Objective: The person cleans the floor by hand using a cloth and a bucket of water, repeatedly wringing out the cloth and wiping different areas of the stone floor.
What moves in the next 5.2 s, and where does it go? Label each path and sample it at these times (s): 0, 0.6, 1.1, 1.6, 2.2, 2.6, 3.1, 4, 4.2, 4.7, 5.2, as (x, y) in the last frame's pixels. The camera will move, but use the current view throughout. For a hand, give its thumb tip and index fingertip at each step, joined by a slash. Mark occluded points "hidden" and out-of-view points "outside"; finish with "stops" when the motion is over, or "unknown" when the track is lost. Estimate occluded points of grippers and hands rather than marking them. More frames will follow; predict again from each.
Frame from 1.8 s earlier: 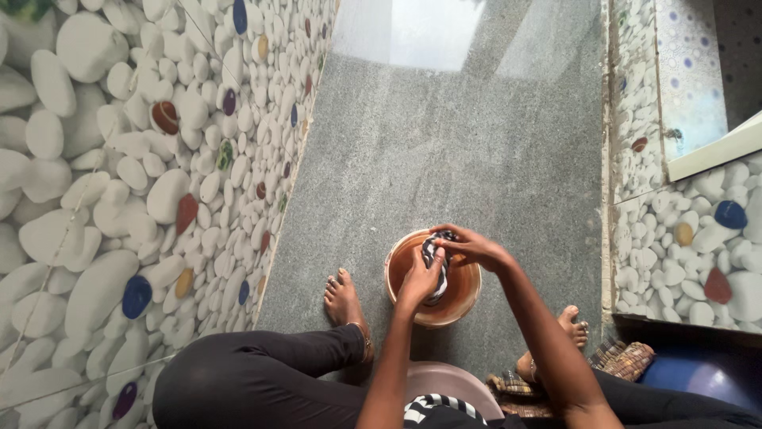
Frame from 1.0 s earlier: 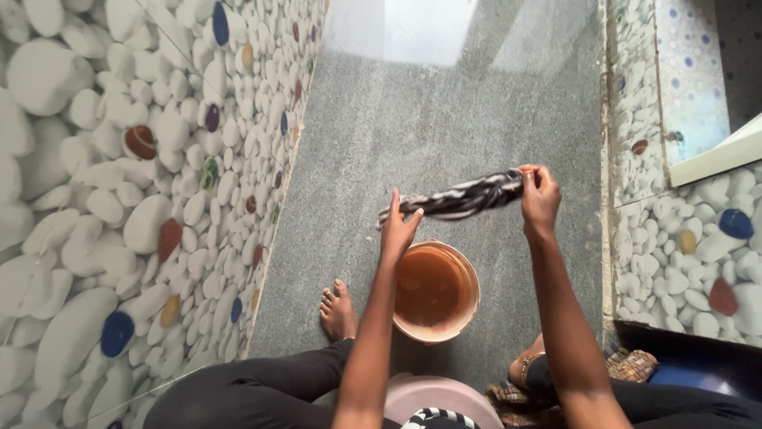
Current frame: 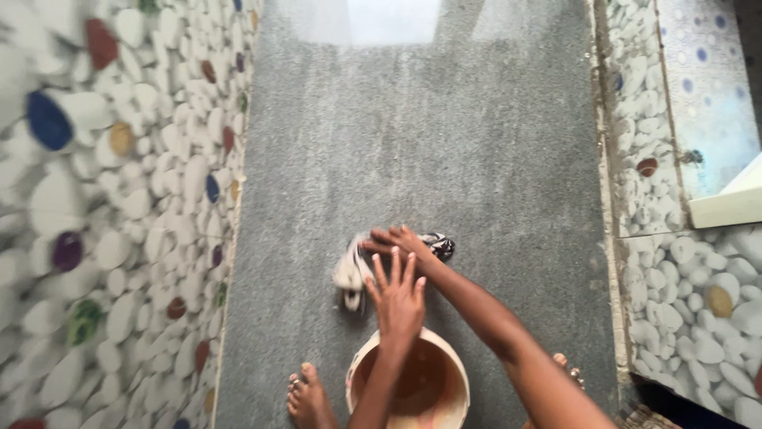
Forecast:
black and white striped cloth: (381, 253) (598, 222) (358, 291) (607, 277) (382, 191) (257, 317) (270, 276) (401, 244) (564, 276) (530, 319) (425, 335)
left hand: (422, 281)/(411, 256) (422, 279)/(410, 253) (423, 288)/(408, 258) (430, 333)/(410, 302) (318, 322)/(294, 308) (287, 322)/(263, 310) (289, 323)/(270, 311) (359, 308)/(341, 286) (382, 306)/(366, 280) (426, 312)/(410, 284) (439, 386)/(415, 354)
right hand: (387, 254)/(364, 242) (596, 234)/(613, 220) (386, 310)/(376, 289) (584, 286)/(612, 278) (358, 219)/(361, 196) (278, 358)/(251, 355) (268, 258)/(274, 248) (433, 267)/(421, 247) (559, 300)/(575, 274) (513, 335)/(517, 321) (468, 349)/(452, 331)

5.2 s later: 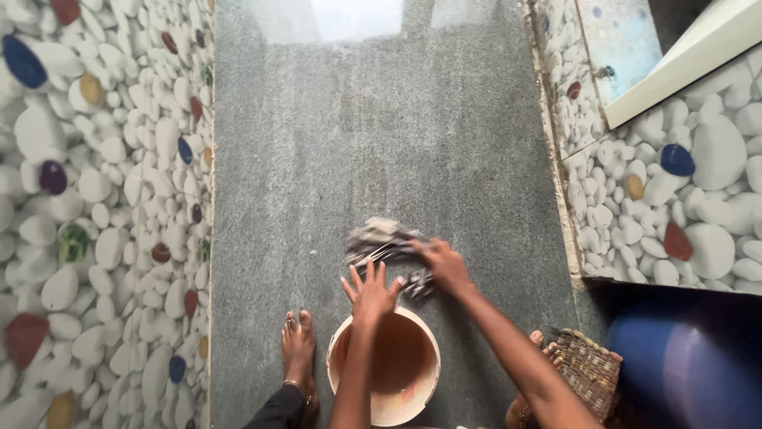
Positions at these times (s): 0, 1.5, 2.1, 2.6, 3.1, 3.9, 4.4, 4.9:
black and white striped cloth: (391, 248) (238, 347) (542, 222) (478, 170) (276, 210) (552, 213) (413, 253) (341, 297)
left hand: (402, 278)/(381, 260) (294, 269)/(262, 269) (380, 278)/(351, 257) (348, 266)/(310, 260) (349, 233)/(316, 222) (351, 254)/(335, 239) (325, 296)/(315, 284) (365, 329)/(312, 302)
right hand: (429, 255)/(414, 242) (286, 296)/(255, 287) (541, 247)/(557, 226) (447, 168)/(460, 154) (307, 221)/(284, 216) (553, 234)/(568, 214) (387, 272)/(381, 267) (350, 283)/(340, 259)

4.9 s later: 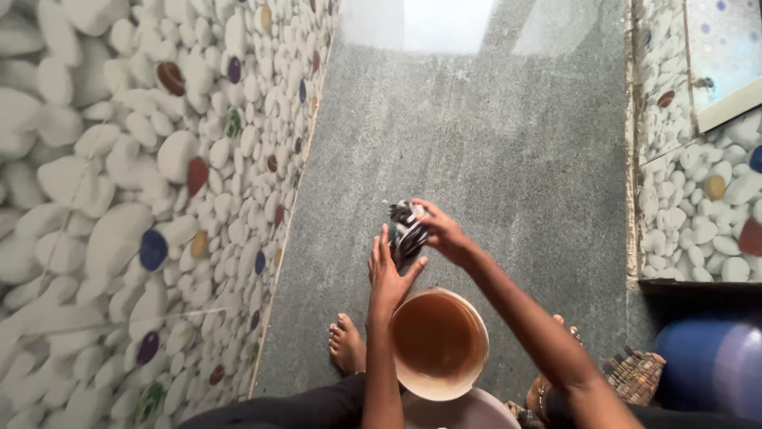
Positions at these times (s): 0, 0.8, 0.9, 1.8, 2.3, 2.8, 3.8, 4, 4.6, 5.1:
black and white striped cloth: (406, 232) (454, 353) (446, 338) (433, 303) (440, 303) (444, 314) (471, 355) (469, 348) (453, 320) (446, 307)
left hand: (424, 261)/(382, 228) (462, 404)/(463, 361) (462, 375)/(453, 346) (432, 293)/(434, 302) (415, 289)/(415, 299) (433, 297)/(433, 294) (454, 336)/(469, 337) (457, 342)/(478, 328) (445, 297)/(435, 288) (441, 286)/(445, 294)
right hand: (417, 222)/(409, 205) (457, 324)/(454, 337) (453, 326)/(448, 330) (438, 275)/(431, 272) (470, 299)/(465, 295) (441, 317)/(441, 307) (506, 374)/(506, 362) (502, 357)/(498, 343) (447, 318)/(448, 302) (443, 324)/(440, 293)

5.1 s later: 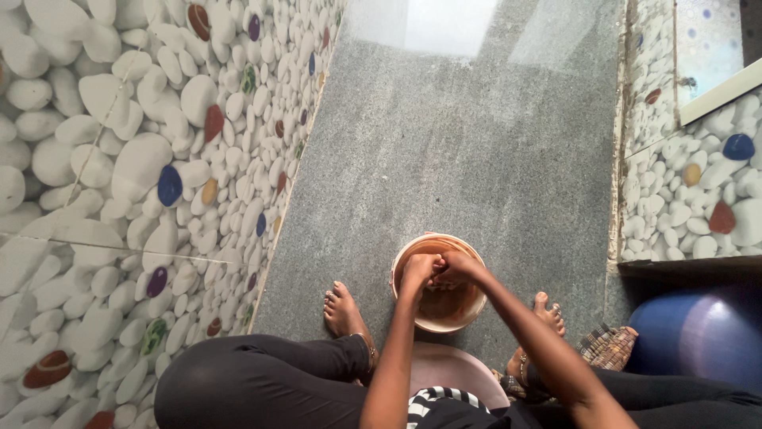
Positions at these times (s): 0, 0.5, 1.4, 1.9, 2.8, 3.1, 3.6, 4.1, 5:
black and white striped cloth: (439, 276) (433, 274) (440, 272) (438, 277) (439, 281) (437, 286) (450, 279) (453, 278) (458, 278)
left hand: (436, 255)/(439, 265) (421, 255)/(439, 265) (416, 271)/(435, 262) (418, 265)/(440, 263) (456, 289)/(434, 284) (430, 274)/(444, 275) (468, 286)/(458, 290) (454, 288)/(441, 279) (476, 289)/(475, 295)
right hand: (436, 292)/(434, 264) (438, 280)/(437, 270) (453, 248)/(453, 239) (446, 238)/(429, 247) (415, 262)/(431, 258) (440, 248)/(427, 259) (430, 264)/(426, 260) (425, 259)/(428, 260) (437, 257)/(434, 249)

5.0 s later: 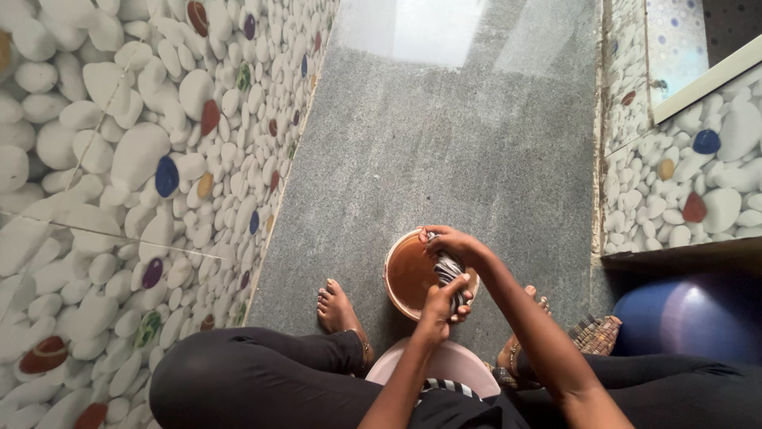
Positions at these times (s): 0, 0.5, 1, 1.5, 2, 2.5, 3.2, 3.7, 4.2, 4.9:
black and white striped cloth: (448, 269) (446, 265) (444, 260) (458, 278) (435, 275) (439, 256) (446, 223) (449, 192) (467, 183) (438, 152)
left hand: (465, 279)/(464, 286) (454, 277)/(450, 281) (457, 281)/(460, 275) (472, 295)/(476, 293) (450, 277)/(449, 281) (440, 270)/(426, 267) (443, 238)/(434, 228) (368, 219)/(375, 215) (438, 154)/(437, 143) (389, 149)/(390, 139)
right hand: (427, 251)/(424, 243) (425, 239)/(425, 243) (443, 222)/(421, 221) (432, 228)/(439, 249) (412, 238)/(416, 254) (420, 231)/(419, 235) (465, 205)/(464, 197) (534, 155)/(534, 155) (485, 147)/(479, 142) (496, 131)/(494, 124)

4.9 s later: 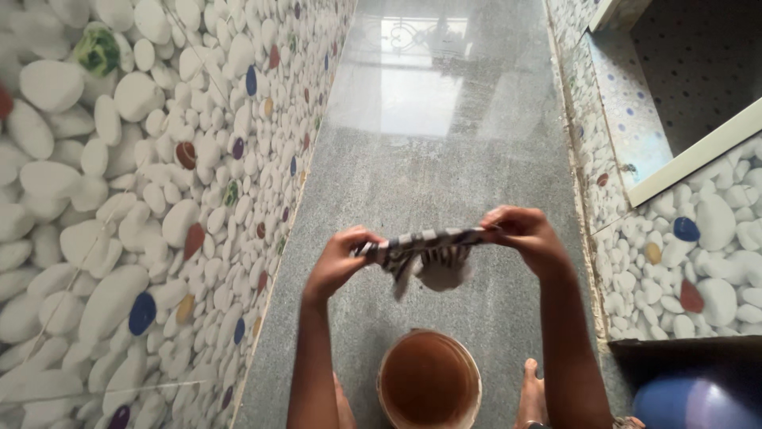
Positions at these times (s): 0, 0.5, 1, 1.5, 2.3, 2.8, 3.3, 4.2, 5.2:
black and white striped cloth: (429, 255) (386, 189) (382, 229) (382, 232) (362, 194) (381, 164) (557, 177) (392, 139) (567, 227)
left hand: (379, 252)/(380, 241) (348, 180)/(349, 173) (382, 229)/(368, 227) (354, 236)/(341, 228) (335, 193)/(324, 179) (355, 179)/(346, 168) (353, 175)/(344, 164) (362, 171)/(350, 159) (362, 174)/(354, 164)
right hand: (486, 234)/(482, 227) (446, 145)/(445, 142) (424, 222)/(420, 215) (363, 237)/(358, 217) (341, 187)/(339, 171) (375, 166)/(370, 156) (553, 170)/(563, 158) (363, 156)/(366, 138) (556, 224)/(573, 222)

